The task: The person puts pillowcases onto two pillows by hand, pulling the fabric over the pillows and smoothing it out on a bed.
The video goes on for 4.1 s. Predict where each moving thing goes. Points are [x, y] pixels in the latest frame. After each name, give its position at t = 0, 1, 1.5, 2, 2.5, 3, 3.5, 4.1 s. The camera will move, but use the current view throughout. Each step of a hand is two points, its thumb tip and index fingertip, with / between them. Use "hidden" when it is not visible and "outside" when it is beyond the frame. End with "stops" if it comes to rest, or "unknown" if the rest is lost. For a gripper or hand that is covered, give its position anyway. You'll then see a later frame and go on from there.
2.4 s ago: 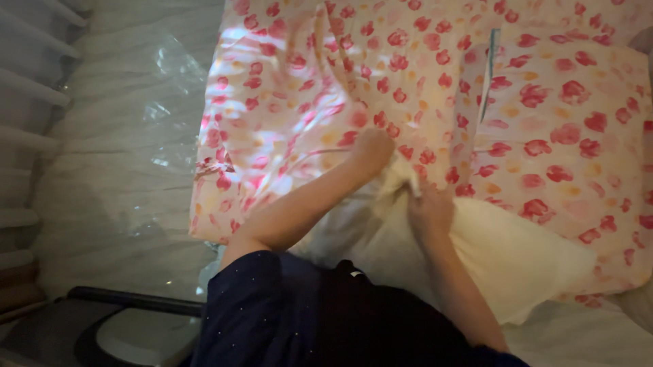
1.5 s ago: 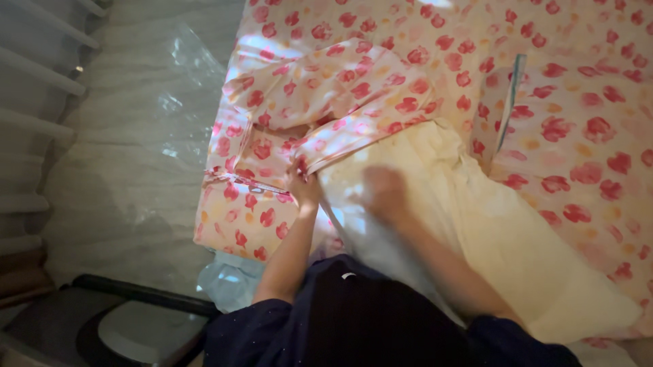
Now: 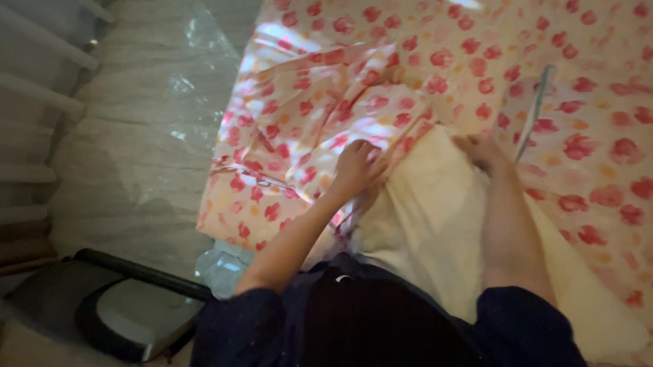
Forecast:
cream pillow: [444, 214] [440, 241] [423, 222] [425, 192] [400, 191] [406, 194] [403, 190] [429, 209]
pink floral pillowcase: [342, 117] [351, 126] [344, 127] [380, 72] [388, 80] [367, 84] [355, 83] [363, 94]
left hand: [383, 170]/[380, 158] [386, 205]/[382, 180] [336, 225]/[334, 223] [344, 176]/[345, 168] [321, 172]/[320, 157] [321, 200]/[322, 197] [323, 191]/[320, 190] [320, 197]/[326, 202]
right hand: [454, 136]/[458, 140] [429, 165]/[440, 157] [447, 142]/[463, 127] [489, 104]/[493, 99] [448, 132]/[452, 128] [444, 131]/[446, 122] [449, 138]/[461, 127] [406, 325]/[416, 303]

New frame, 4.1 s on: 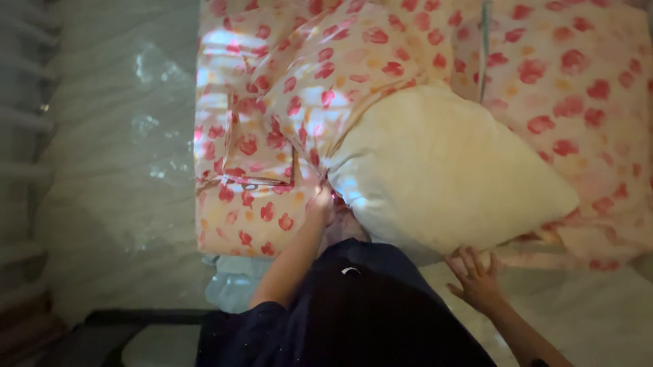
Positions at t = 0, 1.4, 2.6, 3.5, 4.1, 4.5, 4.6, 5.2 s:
cream pillow: [434, 163] [359, 148] [351, 175] [342, 175] [364, 159] [359, 161] [355, 156] [345, 154]
pink floral pillowcase: [342, 71] [337, 38] [348, 66] [344, 64] [346, 50] stops
left hand: [325, 182]/[332, 186] [322, 86]/[320, 74] [275, 131]/[272, 133] [261, 140]/[260, 133] [372, 113]/[373, 103] [371, 115]/[363, 118] [362, 108]/[354, 112] [400, 114]/[389, 83]
right hand: [442, 279]/[446, 254] [382, 78]/[385, 70] [420, 110]/[423, 103] [412, 126]/[411, 121] [412, 104]/[411, 94] [416, 101]/[414, 92] [415, 101]/[415, 98] [406, 116]/[408, 109]

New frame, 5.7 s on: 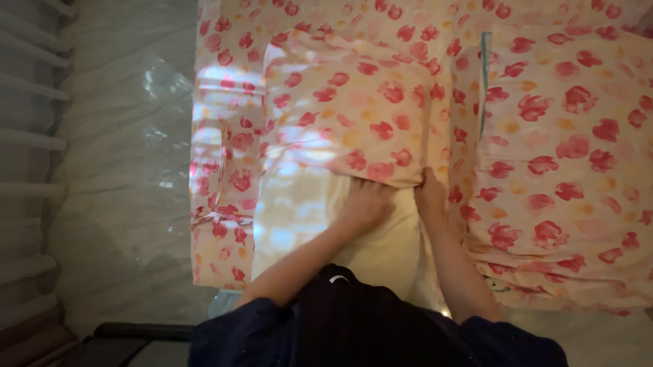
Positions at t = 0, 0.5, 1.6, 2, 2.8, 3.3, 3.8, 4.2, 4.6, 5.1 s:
cream pillow: [326, 209] [345, 224] [345, 225] [361, 220] [355, 215] [354, 208] [347, 205] [354, 209] [356, 205] [347, 204]
pink floral pillowcase: [347, 112] [346, 115] [334, 128] [351, 118] [347, 97] [352, 92] [347, 92] [345, 92] [345, 89] [341, 88]
left hand: [384, 201]/[387, 177] [303, 135]/[306, 127] [266, 203]/[270, 192] [277, 183]/[266, 170] [291, 118]/[289, 108] [277, 111]/[274, 112] [269, 126]/[268, 129] [268, 121]/[268, 127] [266, 113]/[267, 120] [261, 117]/[262, 127]
right hand: [420, 180]/[421, 173] [381, 180]/[384, 176] [418, 194]/[414, 184] [429, 179]/[427, 169] [401, 118]/[402, 114] [429, 111]/[431, 112] [424, 109]/[423, 111] [425, 109]/[426, 113] [423, 106]/[418, 114] [425, 110]/[420, 112]

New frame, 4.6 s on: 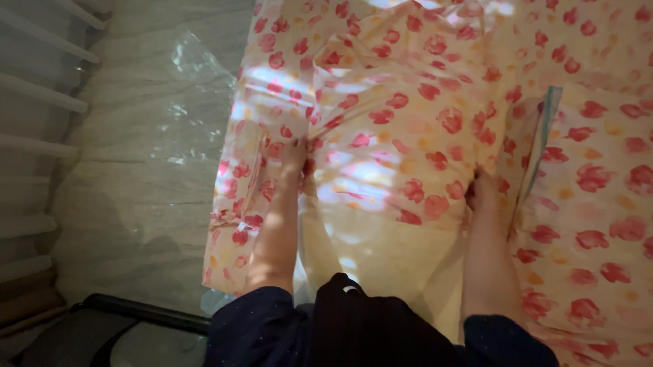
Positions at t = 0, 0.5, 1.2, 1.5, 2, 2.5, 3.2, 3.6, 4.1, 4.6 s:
cream pillow: [386, 250] [376, 246] [380, 256] [428, 279] [435, 298] [457, 332] [457, 340] [460, 332] [428, 305] [431, 313]
pink floral pillowcase: [396, 127] [391, 124] [397, 134] [383, 154] [378, 172] [375, 193] [369, 201] [362, 204] [350, 191] [340, 220]
left hand: [309, 138]/[309, 144] [302, 139]/[301, 149] [306, 149]/[311, 156] [311, 205]/[318, 204] [313, 220]/[310, 221] [314, 241]/[313, 238] [296, 246]/[302, 250] [270, 241]/[242, 232] [406, 219]/[408, 209] [344, 278]/[335, 270]
right hand: [475, 159]/[468, 166] [476, 163]/[469, 163] [458, 245]/[476, 235] [577, 240]/[572, 247] [326, 288]/[334, 270] [354, 310]/[354, 291] [380, 272]/[393, 251] [408, 289]/[400, 283] [461, 233]/[468, 234] [458, 249]/[460, 250]

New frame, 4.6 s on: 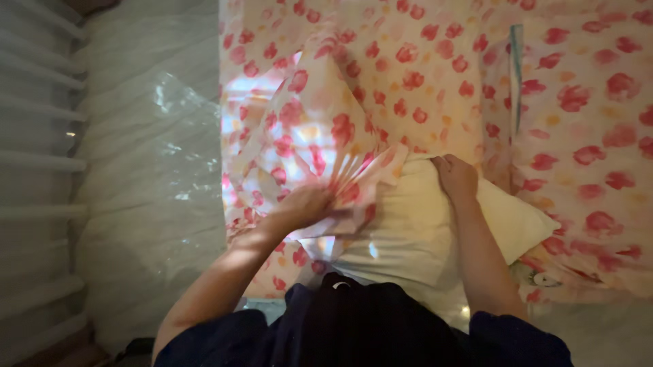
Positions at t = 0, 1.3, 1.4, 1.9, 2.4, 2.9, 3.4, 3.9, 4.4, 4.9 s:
cream pillow: [423, 219] [447, 238] [446, 235] [418, 235] [425, 238] [416, 226] [446, 217] [437, 221] [432, 221] [411, 229]
pink floral pillowcase: [316, 153] [336, 151] [335, 152] [331, 162] [347, 154] [337, 133] [341, 131] [327, 136] [325, 149] [307, 153]
left hand: [334, 205]/[325, 203] [353, 119]/[333, 93] [346, 104]/[332, 100] [286, 211]/[284, 215] [313, 145]/[309, 152] [334, 220]/[320, 197] [338, 220]/[339, 217] [313, 208]/[312, 198] [310, 219]/[306, 216] [301, 217]/[303, 214]
right hand: [435, 158]/[440, 162] [416, 188]/[412, 183] [402, 194]/[401, 185] [430, 167]/[430, 164] [444, 160]/[450, 154] [440, 155]/[453, 146] [360, 215]/[362, 198] [371, 230]/[362, 219] [358, 238]/[351, 225] [321, 234]/[316, 227]

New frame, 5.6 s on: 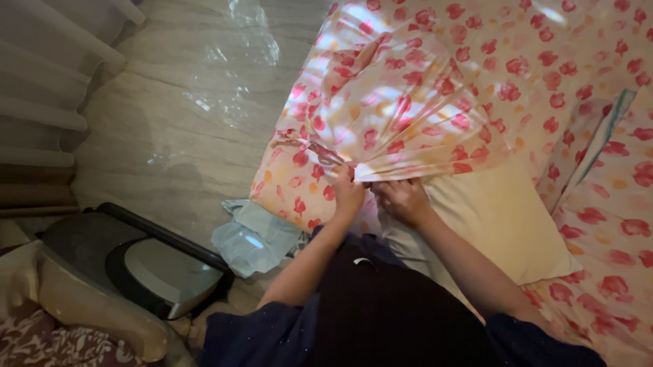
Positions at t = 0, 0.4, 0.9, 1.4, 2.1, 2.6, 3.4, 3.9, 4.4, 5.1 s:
cream pillow: [480, 219] [448, 211] [438, 186] [427, 206] [420, 230] [376, 330] outside [403, 328] [403, 361] [425, 231]
pink floral pillowcase: [408, 112] [399, 104] [389, 100] [403, 107] [411, 126] [408, 220] [329, 321] outside outside [367, 323]
left hand: [362, 171]/[360, 166] [372, 173]/[363, 168] [356, 173]/[355, 161] [346, 168]/[346, 157] [356, 176]/[352, 154] [319, 262]/[330, 244] [289, 325]/[292, 315] [299, 325]/[306, 321] [303, 328]/[306, 322] [328, 212]/[334, 206]
right hand: [382, 194]/[377, 185] [462, 138]/[466, 124] [479, 115]/[481, 107] [492, 150]/[491, 153] [500, 186]/[491, 184] [458, 296]/[447, 282] outside outside/[457, 365] [443, 358]/[441, 348] [503, 271]/[504, 265]

